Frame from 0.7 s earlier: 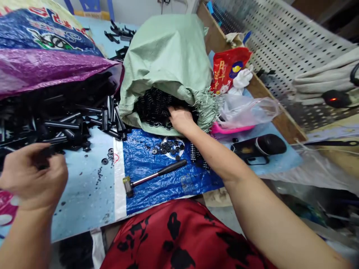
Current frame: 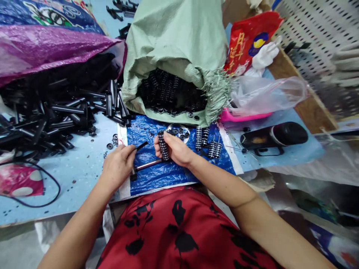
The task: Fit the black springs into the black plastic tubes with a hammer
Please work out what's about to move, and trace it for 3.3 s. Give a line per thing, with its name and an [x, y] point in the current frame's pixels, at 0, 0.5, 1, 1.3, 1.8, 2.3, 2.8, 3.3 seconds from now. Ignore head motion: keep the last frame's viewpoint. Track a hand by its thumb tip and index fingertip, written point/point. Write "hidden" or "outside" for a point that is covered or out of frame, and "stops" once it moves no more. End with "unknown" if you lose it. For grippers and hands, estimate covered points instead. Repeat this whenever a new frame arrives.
small hammer with black grip: [159, 161] [159, 161] [159, 161] [159, 161] [159, 161] [165, 153] [150, 175] [162, 158]
black plastic tube: [140, 147] [130, 155] [140, 155] [138, 159] [144, 162] [131, 159] [132, 161] hidden
black ribbed spring: [163, 146] [166, 151] [151, 155] [151, 161] [148, 165] hidden hidden hidden
left hand: [135, 152]/[137, 150] [138, 147]/[132, 145] [156, 155]/[150, 153] [139, 149]/[146, 153] [148, 157]/[146, 154] [134, 160]/[131, 156] [141, 162]/[130, 159] [91, 158]/[87, 149]
right hand: [161, 131]/[153, 142] [165, 132]/[153, 141] [151, 160]/[147, 133] [149, 184]/[153, 144] [147, 186]/[147, 148] [165, 156]/[162, 153] [148, 177]/[146, 170] [153, 161]/[154, 157]

